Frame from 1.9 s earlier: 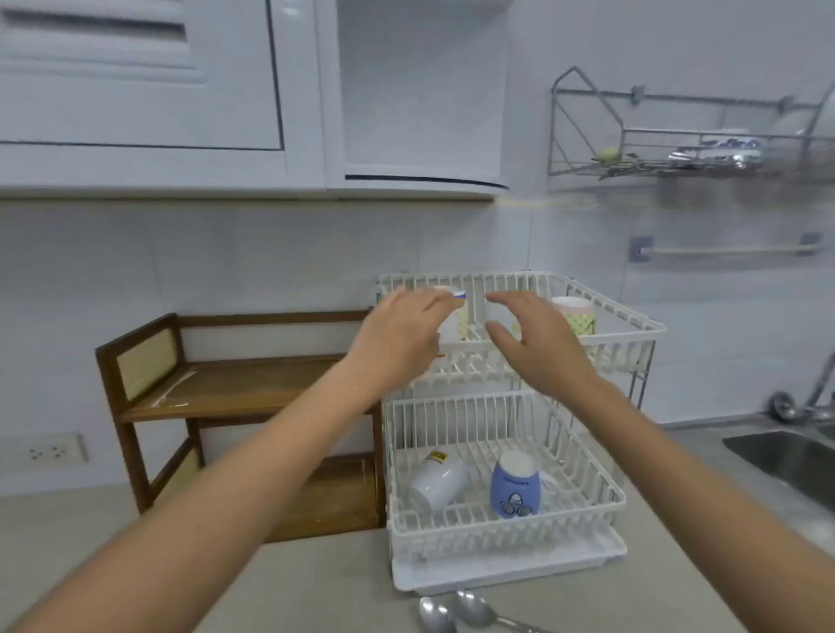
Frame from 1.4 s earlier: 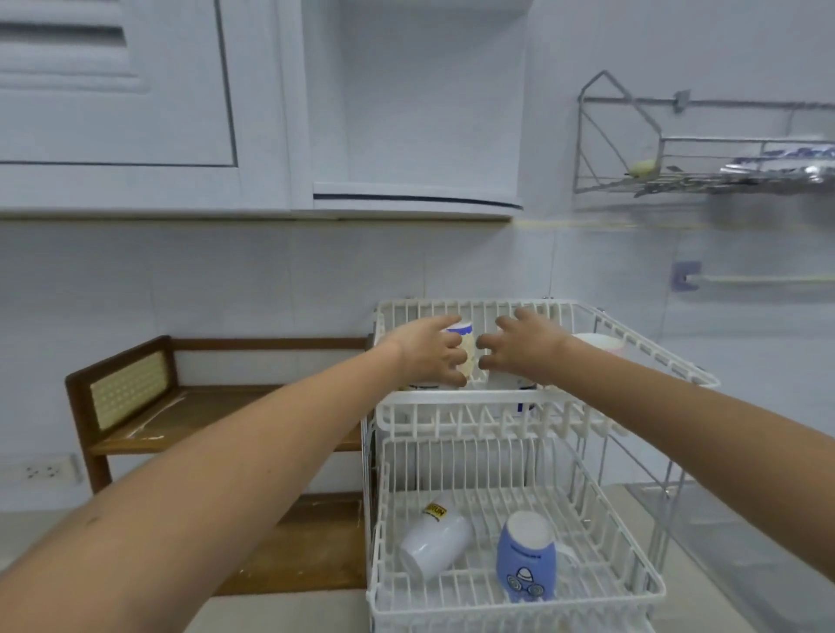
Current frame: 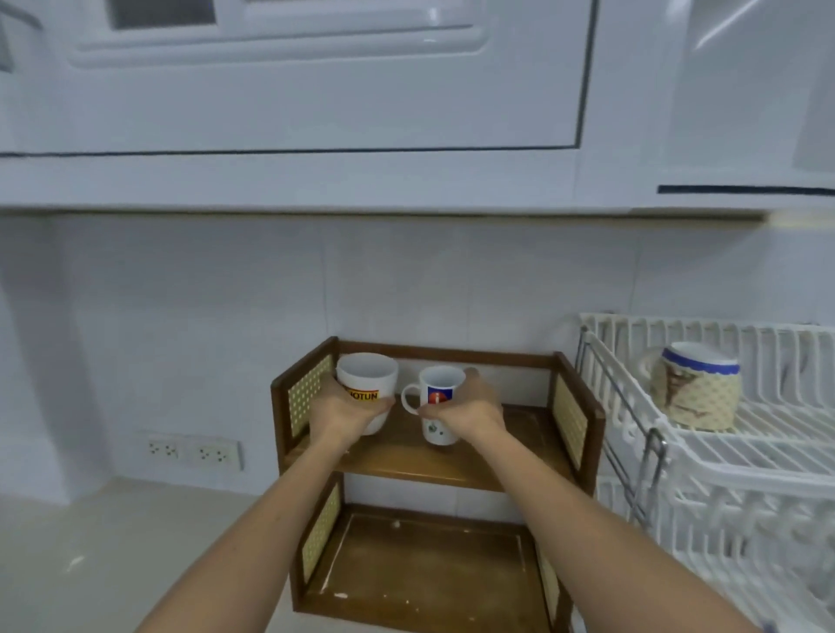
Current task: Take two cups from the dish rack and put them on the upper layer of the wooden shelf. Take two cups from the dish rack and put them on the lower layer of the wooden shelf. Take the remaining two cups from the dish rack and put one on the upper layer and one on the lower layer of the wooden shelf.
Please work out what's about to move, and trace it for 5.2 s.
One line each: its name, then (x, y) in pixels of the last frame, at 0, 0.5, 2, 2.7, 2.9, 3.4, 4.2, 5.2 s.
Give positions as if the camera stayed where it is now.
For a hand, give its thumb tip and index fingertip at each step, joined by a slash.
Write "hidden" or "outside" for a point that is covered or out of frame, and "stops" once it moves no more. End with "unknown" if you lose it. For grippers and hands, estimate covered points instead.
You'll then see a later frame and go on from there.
cream patterned mug with blue base: (698, 386) (698, 386) (728, 370) (347, 542) (344, 587) (356, 545) stops
green patterned mug: hidden hidden outside (507, 557) (466, 578) (433, 547) (426, 548) (426, 548)
small white Jotun mug: outside outside outside outside outside outside outside (687, 618)
left hand: (393, 397)/(348, 377) (387, 402)/(352, 378) (686, 386)/(734, 323) (380, 569)/(331, 508) (373, 610)/(321, 559) (382, 565)/(335, 534) (403, 621)/(384, 572) outside/(628, 567)
right hand: (415, 409)/(448, 383) (425, 412)/(459, 383) outside (473, 598)/(534, 498) (430, 599)/(485, 524) (402, 557)/(454, 530) (450, 623)/(475, 563) outside

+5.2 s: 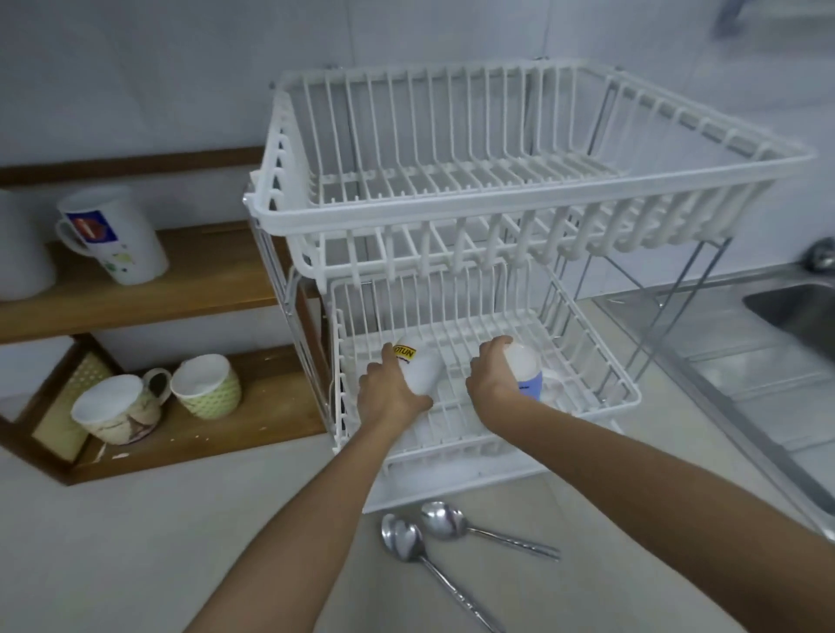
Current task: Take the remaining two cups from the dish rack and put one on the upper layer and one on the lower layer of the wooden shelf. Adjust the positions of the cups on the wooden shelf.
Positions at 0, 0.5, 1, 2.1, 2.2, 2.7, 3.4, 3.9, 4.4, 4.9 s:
large white Jotun mug: (18, 248) (18, 248) (18, 248) (18, 248) (18, 248) (18, 248) (18, 248) outside outside outside
white mug with red and blue logo: (115, 236) (115, 236) (115, 236) (115, 236) (115, 236) (115, 236) (115, 236) (101, 243) (88, 245) (118, 245)
small white Jotun mug: (416, 369) (402, 406) (102, 496) (207, 401) (220, 394) (279, 378) (249, 380) stops
blue cartoon face mug: (524, 373) (502, 368) (278, 494) (130, 230) (130, 230) (130, 230) (130, 230) (130, 230) (136, 228) (191, 225)
left hand: (433, 399)/(385, 346) (431, 454)/(389, 381) (123, 515)/(97, 451) (237, 412)/(190, 370) (252, 408)/(205, 366) (304, 400)/(260, 363) (89, 365)/(125, 324) outside (6, 228)/outside (118, 230)/(115, 179)
right hand: (510, 392)/(493, 370) (479, 385)/(509, 343) (238, 559)/(273, 430) (184, 276)/(232, 228) (216, 390)/(230, 344) (260, 519)/(301, 463) (199, 459)/(220, 424) (59, 229)/(61, 151) (62, 195)/(97, 157) (187, 225)/(189, 177)

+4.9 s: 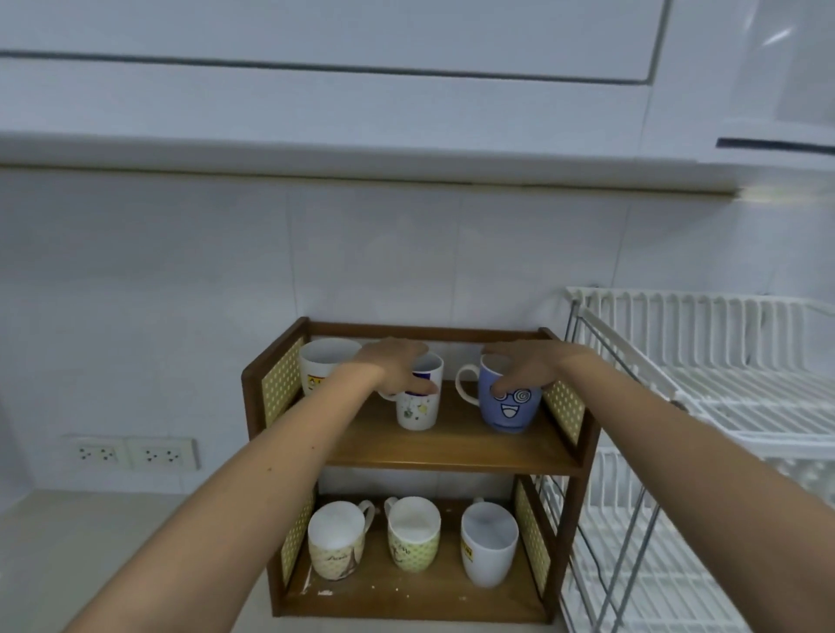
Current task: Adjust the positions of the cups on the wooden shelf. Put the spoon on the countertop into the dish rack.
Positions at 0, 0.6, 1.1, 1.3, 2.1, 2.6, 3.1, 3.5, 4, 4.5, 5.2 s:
large white Jotun mug: (325, 364) (330, 385) (334, 394) (333, 379) stops
small white Jotun mug: (488, 543) (488, 543) (488, 543) (488, 543) (488, 543) (488, 543) (482, 548) (492, 544) (493, 544) (503, 535) (499, 539)
left hand: (437, 385)/(426, 343) (352, 374)/(343, 331) (362, 378)/(347, 334) (361, 485)/(370, 461) (365, 530)/(335, 498) (351, 549)/(367, 493) (399, 536)/(400, 479) (444, 557)/(430, 498) (440, 554)/(429, 491) (440, 594)/(430, 528) outside
right hand: (493, 390)/(482, 349) (396, 370)/(411, 336) (395, 378)/(401, 346) (409, 520)/(418, 521) (396, 547)/(401, 505) (417, 559)/(398, 501) (428, 515)/(441, 482) (497, 565)/(475, 505) (510, 556)/(466, 507) (491, 604)/(485, 532) outside

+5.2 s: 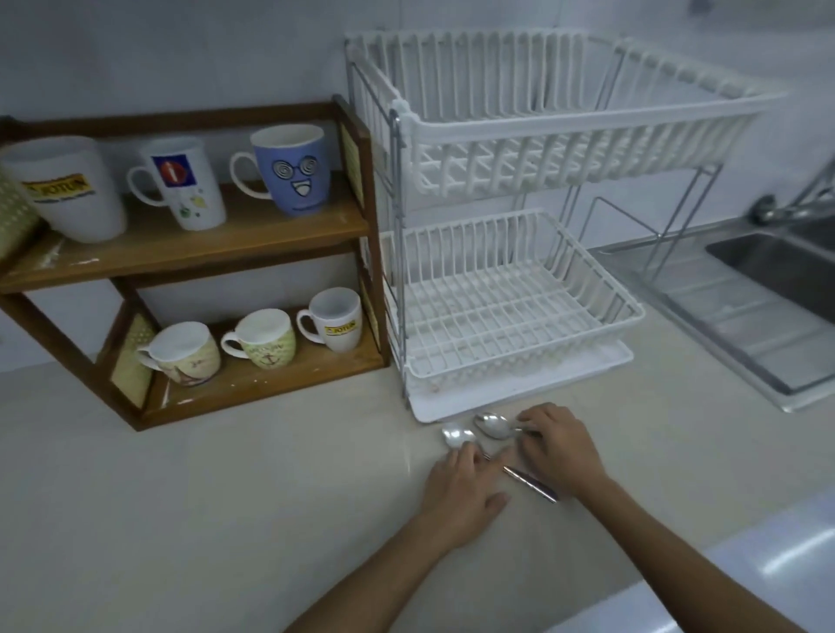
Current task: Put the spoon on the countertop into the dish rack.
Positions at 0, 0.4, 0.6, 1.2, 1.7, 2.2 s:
metal spoon: (502, 466) (471, 451) (466, 482) (461, 315) (441, 327) (447, 325)
metal spoon: (514, 429) (522, 444) (549, 443) (498, 285) (476, 308) (475, 309)
left hand: (505, 491)/(507, 444) (472, 474)/(467, 460) (467, 484)/(464, 470) (475, 313)/(477, 315) (447, 329)/(443, 324) (441, 323)/(435, 320)
right hand: (528, 441)/(524, 424) (533, 450)/(533, 447) (543, 447)/(539, 444) (483, 290)/(485, 292) (460, 313)/(465, 312) (470, 311)/(470, 316)

